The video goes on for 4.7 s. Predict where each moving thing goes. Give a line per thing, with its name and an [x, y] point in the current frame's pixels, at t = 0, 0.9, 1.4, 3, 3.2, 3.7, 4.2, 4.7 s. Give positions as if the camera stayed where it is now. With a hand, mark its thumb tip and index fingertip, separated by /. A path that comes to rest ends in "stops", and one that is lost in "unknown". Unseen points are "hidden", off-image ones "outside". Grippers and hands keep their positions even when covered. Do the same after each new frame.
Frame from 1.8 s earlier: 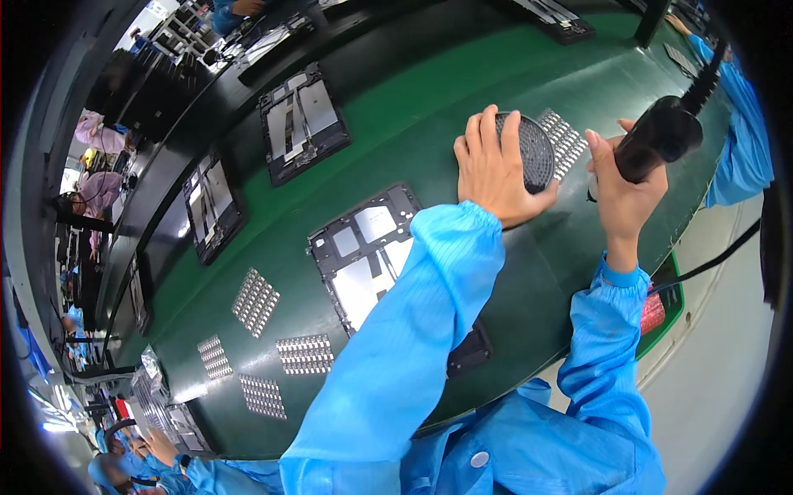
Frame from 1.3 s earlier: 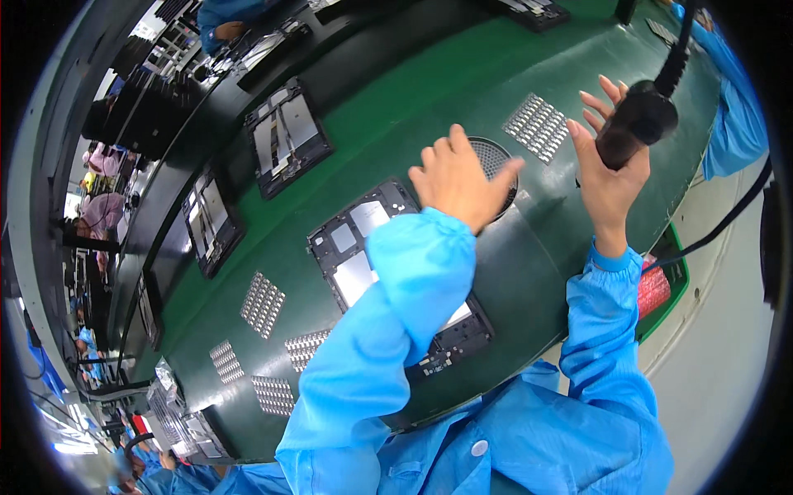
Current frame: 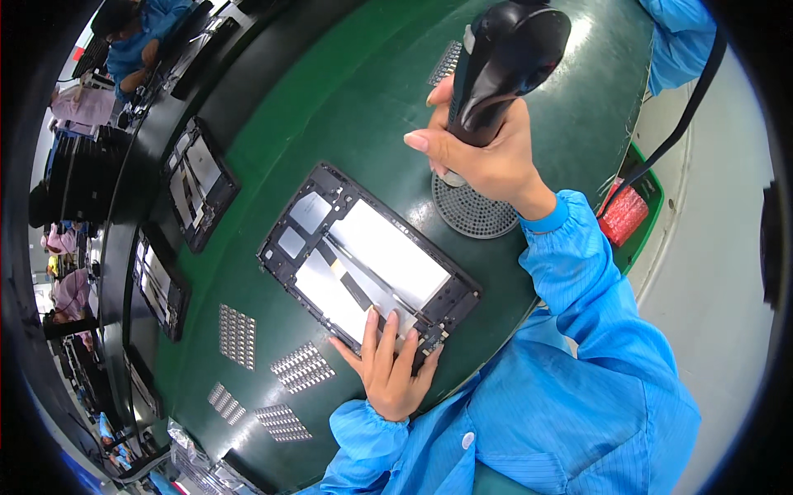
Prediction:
black electric screwdriver: [496, 74] [490, 197] [425, 291] [226, 307] [214, 314] [214, 319] [250, 325] [483, 148]
open black and silver tablet chassis: [369, 264] [353, 305] stops
left hand: [429, 354]/[415, 335] [285, 385]/[271, 376] [287, 391]/[276, 388] [304, 317]/[298, 313] [301, 319]/[297, 317] [302, 316]/[298, 314] [302, 319]/[296, 313] [295, 322]/[293, 319]
right hand: [415, 140]/[430, 102] [430, 211]/[425, 146] [355, 293]/[347, 230] [236, 352]/[214, 329] [232, 363]/[208, 340] [237, 362]/[217, 343] [244, 350]/[207, 305] [383, 210]/[402, 166]

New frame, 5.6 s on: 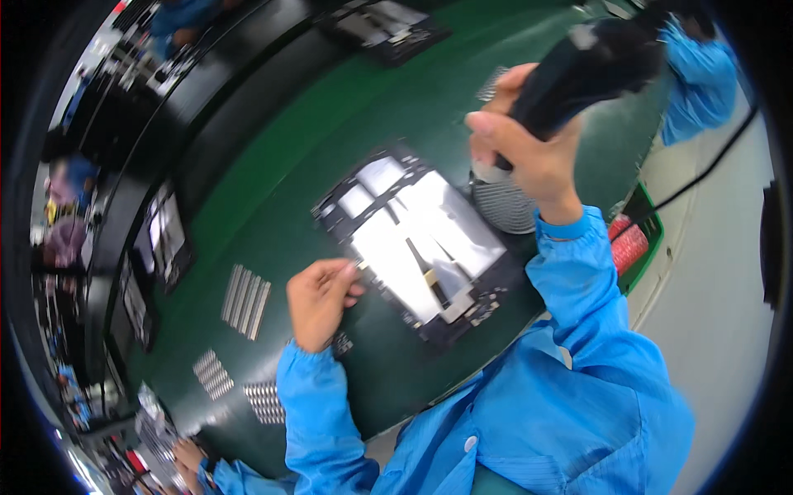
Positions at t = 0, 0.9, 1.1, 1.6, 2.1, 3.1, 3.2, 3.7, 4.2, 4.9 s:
black electric screwdriver: [576, 80] [329, 151] [328, 152] [338, 157] [448, 163] [385, 164] [383, 165] [591, 94] [580, 96] [564, 90]
open black and silver tablet chassis: [416, 244] [416, 244] [416, 244] [420, 256] [209, 162] [227, 159] stops
open black and silver tablet chassis: [165, 241] [165, 241] [165, 241] [165, 241] [165, 241] [129, 285] [131, 277] [405, 245] [430, 230] [429, 227]
left hand: [350, 268]/[352, 267] [369, 269]/[371, 265] [369, 271]/[370, 265] [468, 339]/[462, 317] [234, 216]/[226, 199] [116, 330]/[104, 315] [112, 337]/[100, 321] [362, 338]/[363, 308] [459, 328]/[460, 304] [467, 318]/[466, 290]
right hand: [469, 121]/[488, 89] [286, 243]/[289, 208] [288, 243]/[288, 210] [292, 249]/[284, 212] [397, 247]/[384, 181] [408, 195]/[379, 169] [407, 194]/[377, 168] [618, 114]/[534, 84] [595, 114]/[536, 94] [586, 112]/[520, 91]

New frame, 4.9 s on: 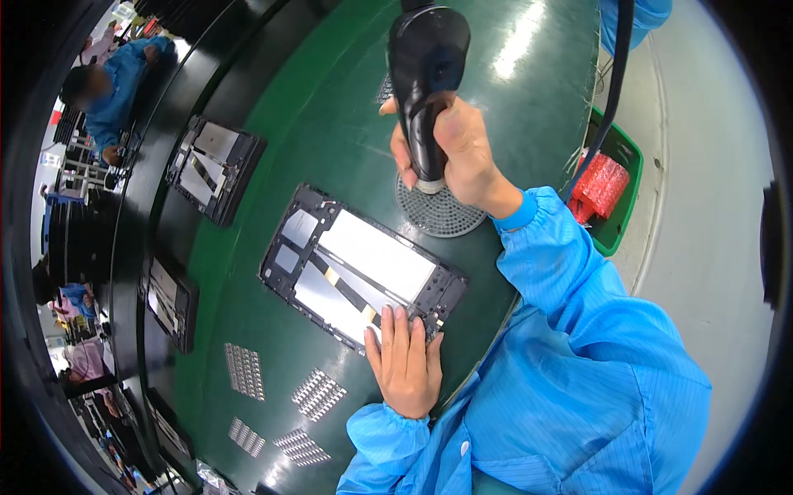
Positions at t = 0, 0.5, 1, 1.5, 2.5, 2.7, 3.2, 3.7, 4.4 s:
black electric screwdriver: [426, 87] [476, 123] [476, 119] [376, 202] [214, 286] [209, 299] [210, 300] [210, 309] [421, 136]
open black and silver tablet chassis: [362, 272] [348, 295] stops
left hand: [432, 341]/[417, 321] [303, 406]/[288, 395] [314, 403]/[304, 398] [312, 329]/[307, 324] [307, 306]/[303, 305] [305, 307]/[303, 306] [303, 305]/[302, 305] [303, 304]/[303, 308] [295, 315]/[292, 317]
right hand: [455, 111]/[384, 107] [531, 118]/[417, 88] [537, 125]/[417, 90] [459, 217]/[303, 190] [219, 322]/[211, 279] [211, 332]/[206, 291] [217, 335]/[214, 299] [222, 354]/[210, 297] [456, 167]/[365, 149]

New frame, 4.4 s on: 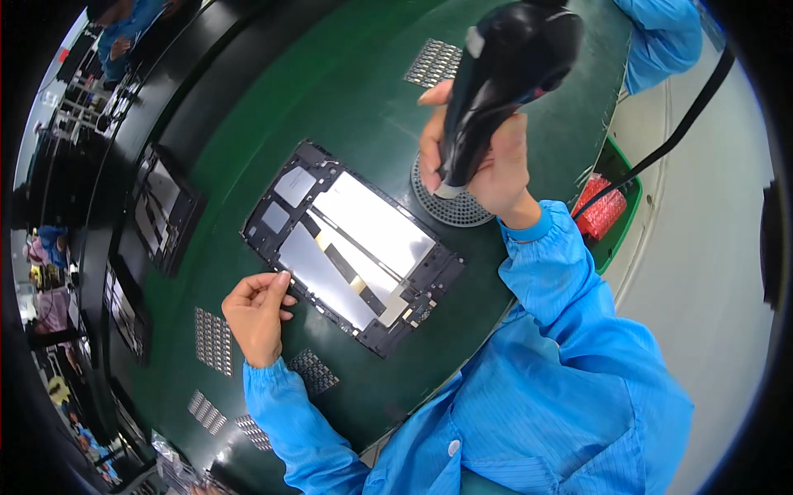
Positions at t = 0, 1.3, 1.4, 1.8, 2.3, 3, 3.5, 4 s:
black electric screwdriver: [496, 89] [216, 201] [210, 206] [209, 211] [184, 213] [190, 235] [224, 188] [365, 177]
open black and silver tablet chassis: [352, 247] [352, 247] [352, 247] [352, 247] [352, 247] [352, 247] [344, 244] [205, 138]
left hand: [284, 274]/[279, 277] [325, 278]/[309, 265] [325, 277]/[311, 266] [327, 276]/[312, 272] [337, 302]/[318, 299] [339, 300]/[319, 301] [409, 336]/[393, 322] [222, 199]/[212, 194]
right hand: [535, 120]/[422, 94] [233, 218]/[197, 213] [222, 231]/[198, 220] [222, 257]/[200, 225] [183, 249]/[186, 225] [201, 292]/[199, 247] [235, 238]/[204, 183] [320, 265]/[301, 178]

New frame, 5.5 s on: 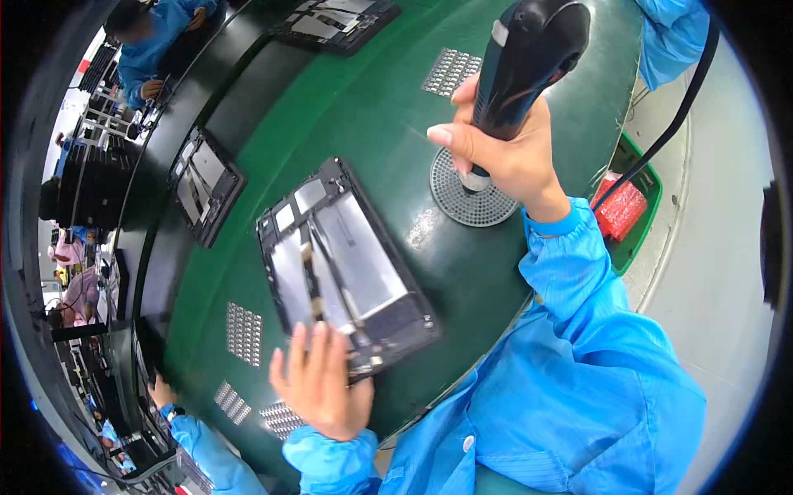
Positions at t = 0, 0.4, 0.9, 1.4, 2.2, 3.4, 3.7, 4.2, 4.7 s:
black electric screwdriver: [518, 74] [505, 75] [504, 87] [521, 106] [479, 109] [442, 136] [296, 200] [281, 224] [282, 238]
open black and silver tablet chassis: [343, 272] [367, 256] [360, 240] [347, 252] [347, 252] [367, 252] [378, 277] [372, 278] [372, 280]
left hand: [354, 361]/[335, 337] [429, 341]/[418, 326] [422, 314]/[407, 297] [310, 381]/[299, 367] [320, 379]/[309, 374] [330, 273]/[280, 234] [353, 278]/[301, 237] [353, 272]/[300, 235] [350, 270]/[300, 233]
right hand: [436, 134]/[455, 101] [427, 138]/[446, 106] [431, 143]/[447, 109] [454, 131]/[465, 90] [413, 148]/[419, 93] [356, 221]/[358, 155] [280, 290]/[262, 246] [274, 288]/[264, 254] [282, 304]/[268, 270]

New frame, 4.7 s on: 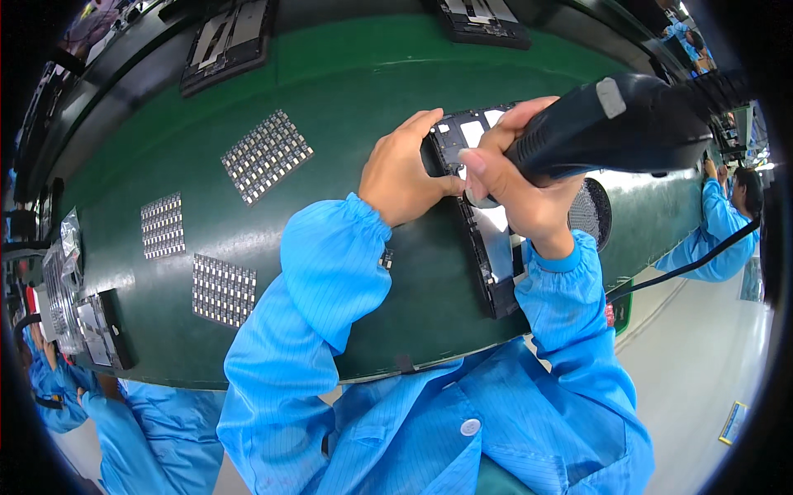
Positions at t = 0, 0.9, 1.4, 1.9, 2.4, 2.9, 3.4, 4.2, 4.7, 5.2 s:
black electric screwdriver: [595, 130] [615, 132] [629, 136] [630, 143] [633, 142] [610, 120] [590, 102] [587, 114] [621, 125] [614, 127]
left hand: [459, 188]/[437, 118] [444, 218]/[444, 203] [442, 214]/[441, 202] [438, 217]/[441, 203] [440, 211]/[441, 201] [440, 210]/[441, 200] [418, 180]/[423, 174] [423, 187]/[421, 181] [436, 204]/[431, 195] [436, 205]/[432, 196]
right hand: [467, 157]/[495, 118] [466, 159]/[512, 113] [475, 157]/[524, 108] stops

